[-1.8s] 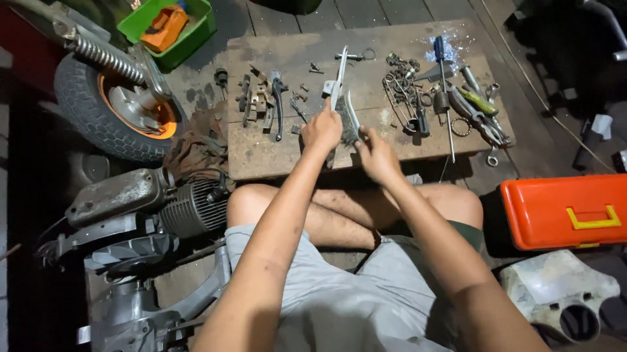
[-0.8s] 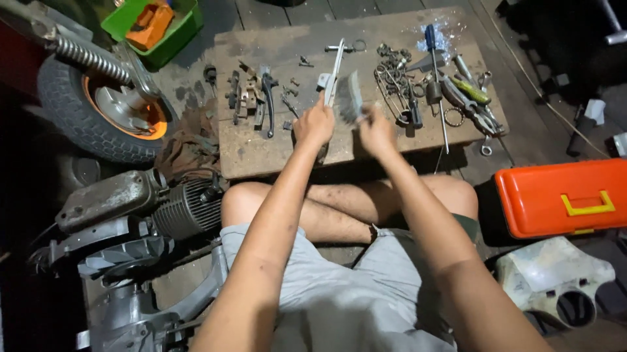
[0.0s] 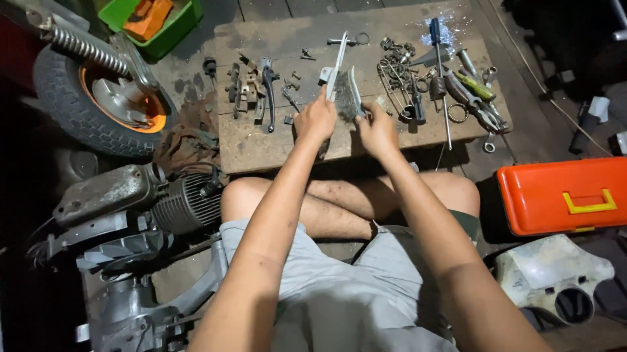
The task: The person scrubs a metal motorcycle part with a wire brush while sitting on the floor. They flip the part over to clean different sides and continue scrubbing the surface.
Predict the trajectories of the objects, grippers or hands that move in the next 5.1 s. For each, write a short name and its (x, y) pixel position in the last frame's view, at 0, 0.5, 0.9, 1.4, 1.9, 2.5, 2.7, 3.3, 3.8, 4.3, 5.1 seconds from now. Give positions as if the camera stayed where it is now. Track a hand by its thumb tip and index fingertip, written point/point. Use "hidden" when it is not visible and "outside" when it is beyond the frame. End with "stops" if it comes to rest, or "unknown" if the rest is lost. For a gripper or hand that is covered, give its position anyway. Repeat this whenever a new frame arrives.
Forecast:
wire brush: (355, 101) (358, 88) (358, 93) (348, 98) (343, 106) (349, 108) (353, 92) (348, 114) (348, 113) (355, 103) (350, 111)
right hand: (358, 120)/(363, 108) (361, 108)/(363, 97) (361, 112)/(366, 102) (350, 121)/(354, 111) (345, 133)/(350, 121) (355, 131)/(358, 119) (353, 115)/(357, 102) (356, 139)/(356, 126) (355, 138)/(357, 125) (363, 123)/(364, 111) (360, 134)/(359, 121)

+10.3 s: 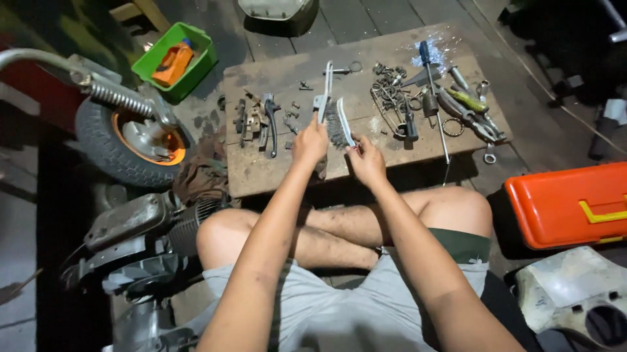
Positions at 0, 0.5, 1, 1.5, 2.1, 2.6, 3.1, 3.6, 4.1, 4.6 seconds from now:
long silver metal bracket: (321, 113) (310, 126) (318, 122) (315, 121) (318, 122) (324, 124) (321, 126) (323, 125) (323, 121) (319, 117)
wire brush: (343, 128) (341, 132) (347, 122) (323, 109) (323, 122) (331, 120) (332, 125) (336, 119) (334, 124) (329, 122)
left hand: (320, 127)/(317, 116) (308, 140)/(296, 133) (329, 158)/(304, 136) (330, 151)/(304, 127) (317, 147)/(307, 125) (316, 143)/(313, 125) (334, 153)/(307, 126) (330, 161)/(306, 129) (335, 155)/(308, 126) (329, 156)/(305, 125)
right hand: (347, 150)/(351, 140) (348, 152)/(351, 141) (352, 144)/(357, 132) (333, 127)/(330, 116) (328, 136)/(331, 127) (336, 134)/(340, 121) (342, 136)/(343, 131) (343, 144)/(344, 132) (342, 145)/(343, 131) (338, 140)/(339, 126)

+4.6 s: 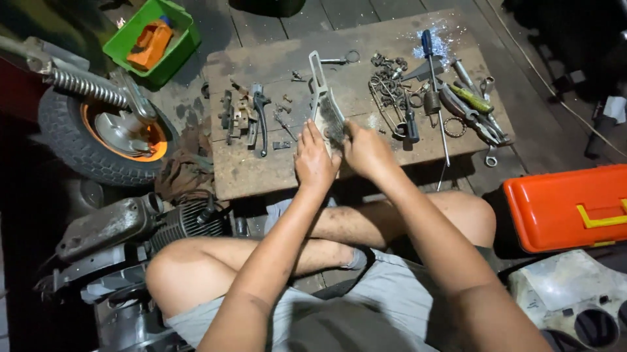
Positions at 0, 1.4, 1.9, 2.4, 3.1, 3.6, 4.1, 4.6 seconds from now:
wire brush: (338, 122) (349, 125) (355, 131) (359, 129) (360, 132) (355, 131) (349, 133) (344, 136)
left hand: (335, 156)/(310, 123) (337, 155)/(312, 121) (333, 157)/(313, 122) (329, 154)/(318, 120) (332, 144)/(321, 132) (326, 139)/(322, 131) (334, 139)/(328, 131) (329, 137)/(326, 133)
right hand: (347, 143)/(348, 126) (356, 148)/(359, 133) (368, 151)/(369, 140) (372, 150)/(374, 138) (373, 152)/(375, 141) (370, 151)/(372, 142) (354, 149)/(357, 140) (344, 157)/(349, 144)

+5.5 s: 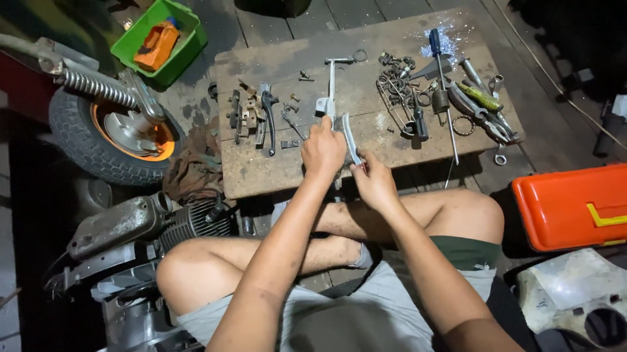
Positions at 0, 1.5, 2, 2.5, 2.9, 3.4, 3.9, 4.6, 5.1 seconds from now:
wire brush: (350, 144) (352, 141) (350, 138) (346, 135) (348, 135) (350, 124) (352, 134) (354, 137) (350, 128)
right hand: (353, 168)/(355, 156) (360, 167)/(361, 153) (358, 160)/(360, 146) (350, 160)/(355, 144) (353, 158)/(358, 143) (354, 149)/(358, 137) (359, 157)/(359, 143) (363, 157)/(362, 144) (354, 153)/(357, 138)

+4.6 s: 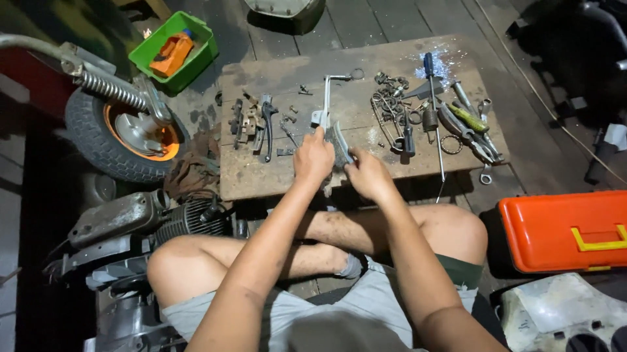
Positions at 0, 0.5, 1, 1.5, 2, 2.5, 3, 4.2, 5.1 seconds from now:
right hand: (350, 167)/(350, 155) (341, 162)/(346, 149) (344, 169)/(346, 157) (340, 164)/(344, 152) stops

